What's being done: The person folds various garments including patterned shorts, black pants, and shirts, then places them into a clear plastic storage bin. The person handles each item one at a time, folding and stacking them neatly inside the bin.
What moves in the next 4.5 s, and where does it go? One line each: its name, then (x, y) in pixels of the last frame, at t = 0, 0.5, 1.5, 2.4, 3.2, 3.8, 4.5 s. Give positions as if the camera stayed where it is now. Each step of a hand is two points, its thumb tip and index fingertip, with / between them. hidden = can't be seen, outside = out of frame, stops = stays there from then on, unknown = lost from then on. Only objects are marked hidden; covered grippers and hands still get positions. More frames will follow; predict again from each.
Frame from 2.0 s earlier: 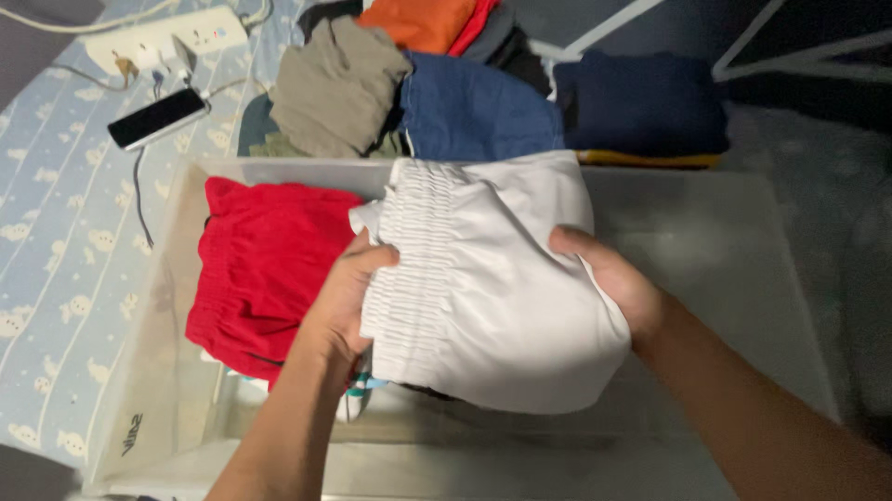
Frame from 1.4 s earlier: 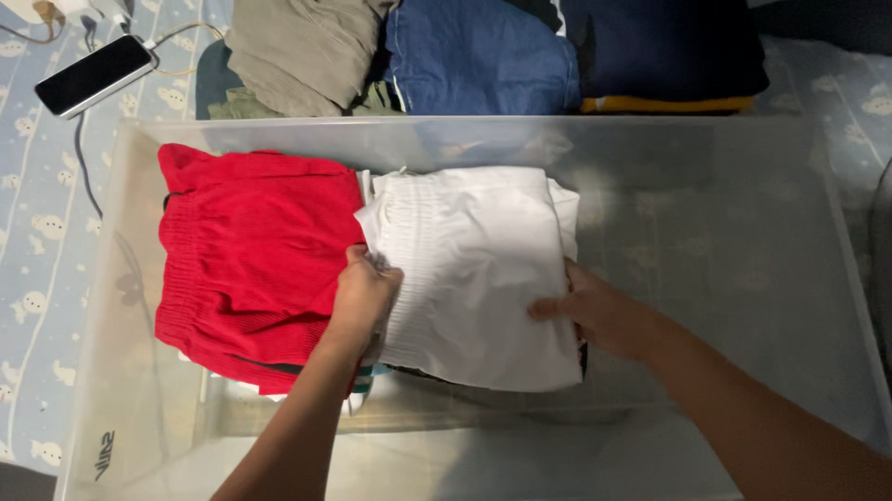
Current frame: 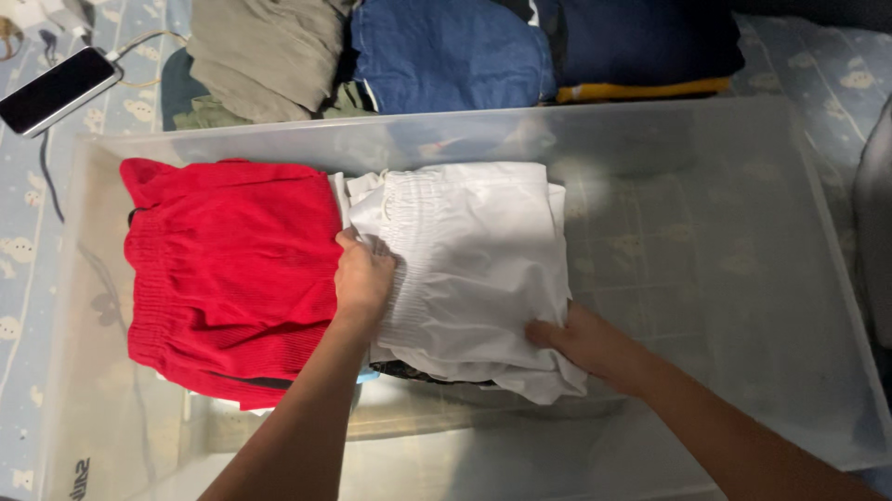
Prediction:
navy ribbed shorts: (641, 39) (641, 39) (641, 39) (641, 39) (641, 39) (641, 39) (629, 25)
left hand: (387, 255)/(348, 232) (406, 209)/(390, 198) (409, 243)/(404, 208) (380, 267)/(373, 236) (555, 102)/(551, 118) (551, 67)/(542, 86) (562, 75)/(549, 95)
right hand: (520, 327)/(528, 311) (516, 266)/(518, 209) (472, 254)/(453, 204) (506, 255)/(482, 209) (784, 92)/(760, 79) (761, 82)/(747, 71) (777, 74)/(753, 66)

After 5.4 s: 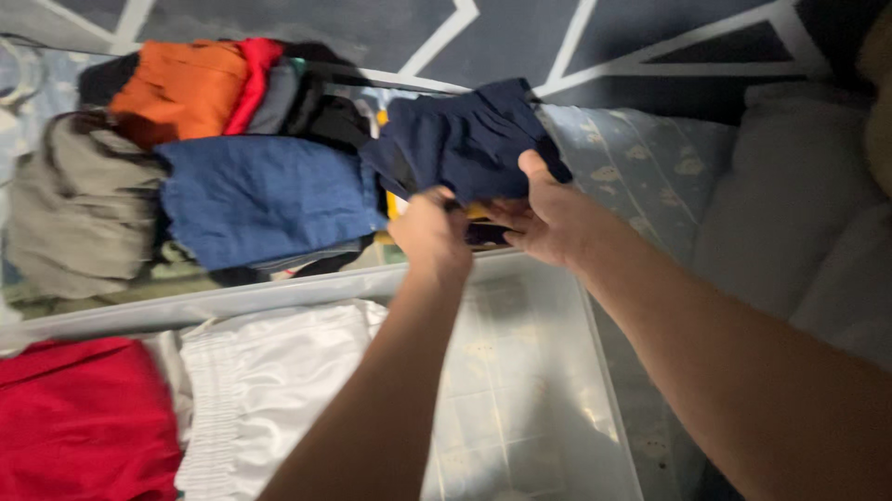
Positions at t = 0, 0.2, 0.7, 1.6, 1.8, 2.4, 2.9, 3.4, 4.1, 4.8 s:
navy ribbed shorts: (467, 146) (474, 164) (470, 244) outside outside outside outside (432, 435) (437, 377) (460, 392)
left hand: (446, 187)/(438, 191) (456, 235)/(448, 234) (385, 370)/(403, 350) outside/(103, 431) outside outside outside/(277, 434) (371, 420)/(374, 357) (391, 365)/(377, 330) (411, 396)/(393, 362)
right hand: (527, 160)/(507, 195) (529, 151)/(516, 174) (524, 235)/(504, 209) (348, 499)/(316, 485) outside outside/(425, 437) outside/(474, 381) (472, 416)/(502, 337) (479, 406)/(516, 342) (484, 440)/(525, 392)

